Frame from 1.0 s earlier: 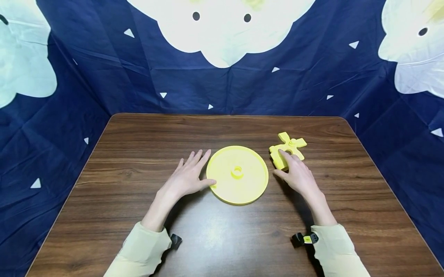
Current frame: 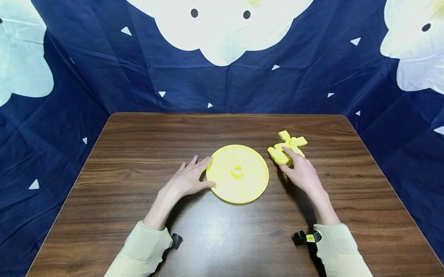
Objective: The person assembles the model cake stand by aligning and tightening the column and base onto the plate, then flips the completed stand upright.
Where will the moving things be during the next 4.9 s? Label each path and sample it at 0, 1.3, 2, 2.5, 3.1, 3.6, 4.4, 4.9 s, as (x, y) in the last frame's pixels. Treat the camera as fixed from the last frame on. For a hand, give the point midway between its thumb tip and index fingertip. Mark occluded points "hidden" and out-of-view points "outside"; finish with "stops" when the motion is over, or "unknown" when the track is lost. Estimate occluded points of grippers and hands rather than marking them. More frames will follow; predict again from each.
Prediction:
yellow cylindrical column: (279, 156) (289, 144) (273, 146) (254, 152) (246, 158) (244, 161) (241, 165) (241, 165)
right hand: (277, 156) (290, 139) (273, 141) (251, 147) (241, 154) (238, 156) stops

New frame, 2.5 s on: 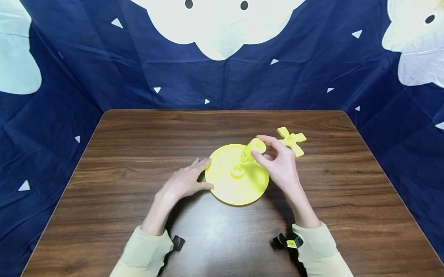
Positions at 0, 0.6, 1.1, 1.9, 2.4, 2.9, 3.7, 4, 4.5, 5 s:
yellow cylindrical column: (253, 151) (244, 157) (242, 159) (239, 164) stops
right hand: (249, 145) (239, 152) (236, 155) (232, 156) (233, 157) (233, 155) (233, 155) (233, 156) (233, 158) (232, 160)

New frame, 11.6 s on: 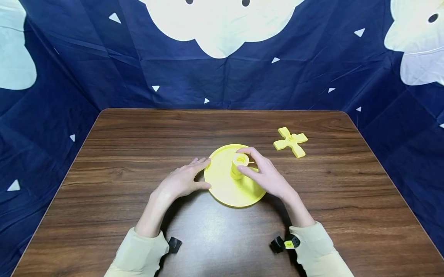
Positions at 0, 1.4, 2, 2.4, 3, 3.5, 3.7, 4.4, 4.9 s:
right hand: (231, 160) (232, 157) (232, 157) (233, 159) (233, 157) (233, 160) (232, 160) (237, 157) (256, 153)

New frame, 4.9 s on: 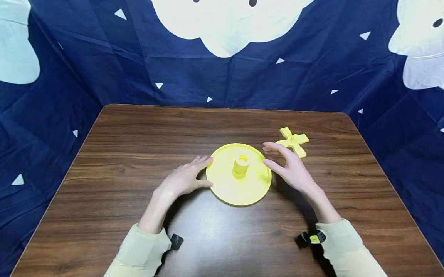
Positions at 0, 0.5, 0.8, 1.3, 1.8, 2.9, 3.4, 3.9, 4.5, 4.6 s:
yellow cross-shaped base: (293, 142) (293, 142) (293, 142) (293, 142) (291, 141) (300, 132) (303, 137) (282, 140) (255, 147) (253, 148)
right hand: (259, 153) (279, 146) (288, 143) (291, 146) (290, 146) (303, 128) (306, 125) (276, 128) (240, 146) (238, 149)

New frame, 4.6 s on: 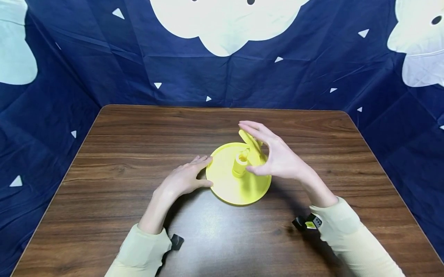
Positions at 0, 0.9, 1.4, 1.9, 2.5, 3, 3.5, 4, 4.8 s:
yellow cross-shaped base: (253, 148) (244, 155) stops
right hand: (237, 148) (225, 162) (222, 165) (225, 157) (243, 149) (251, 154) (249, 160) (251, 151) (252, 156)

